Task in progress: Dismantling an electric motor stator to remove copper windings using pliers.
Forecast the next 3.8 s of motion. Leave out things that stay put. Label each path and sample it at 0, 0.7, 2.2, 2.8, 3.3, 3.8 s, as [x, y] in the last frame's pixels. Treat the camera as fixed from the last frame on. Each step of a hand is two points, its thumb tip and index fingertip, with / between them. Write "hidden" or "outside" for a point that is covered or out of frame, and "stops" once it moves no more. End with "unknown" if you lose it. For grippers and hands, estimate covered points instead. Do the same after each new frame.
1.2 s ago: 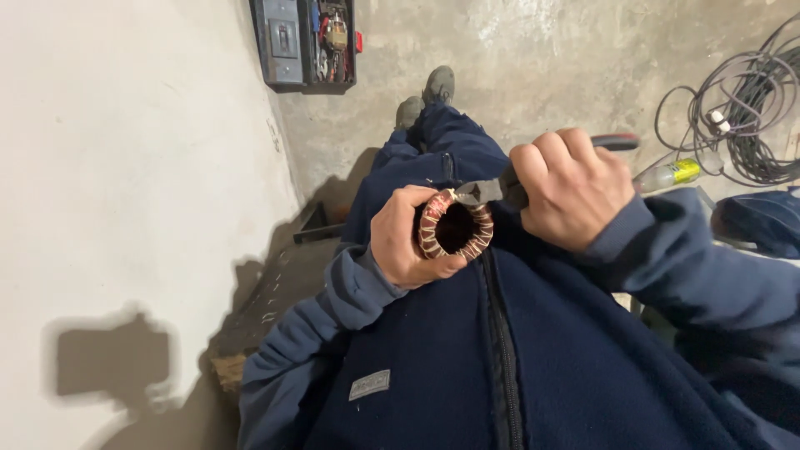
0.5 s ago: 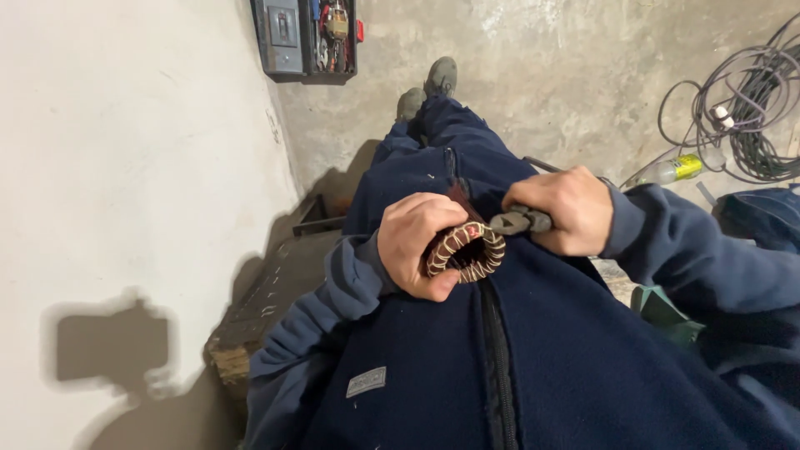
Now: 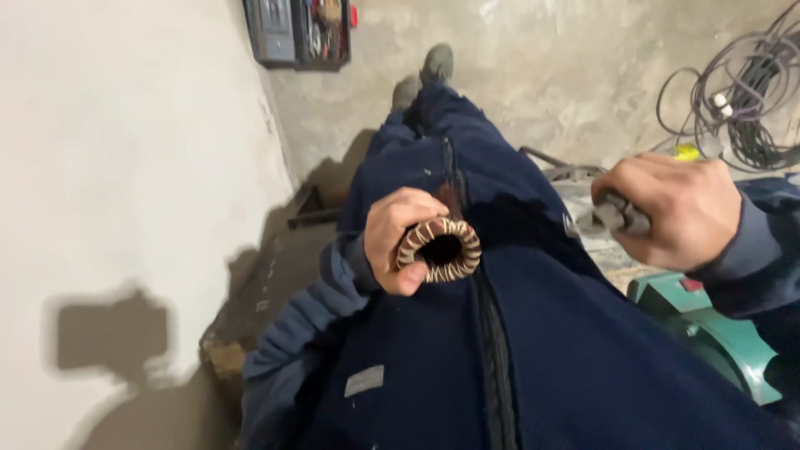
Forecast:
motor stator with copper windings: [439, 246] [448, 239] [451, 236] [448, 228] [440, 228] [380, 126]
pliers with red and black handles: [625, 217] [524, 188] [513, 189] [517, 225] [628, 203] [536, 122]
left hand: [423, 265]/[428, 208] [438, 259]/[440, 203] [441, 253]/[444, 201] [438, 243]/[445, 192] [427, 241]/[455, 187] [319, 103]/[415, 100]
right hand: [614, 219]/[597, 196] [548, 180]/[516, 138] [538, 162]/[513, 139] [525, 196]/[513, 178] [616, 233]/[631, 209] [521, 136]/[548, 114]

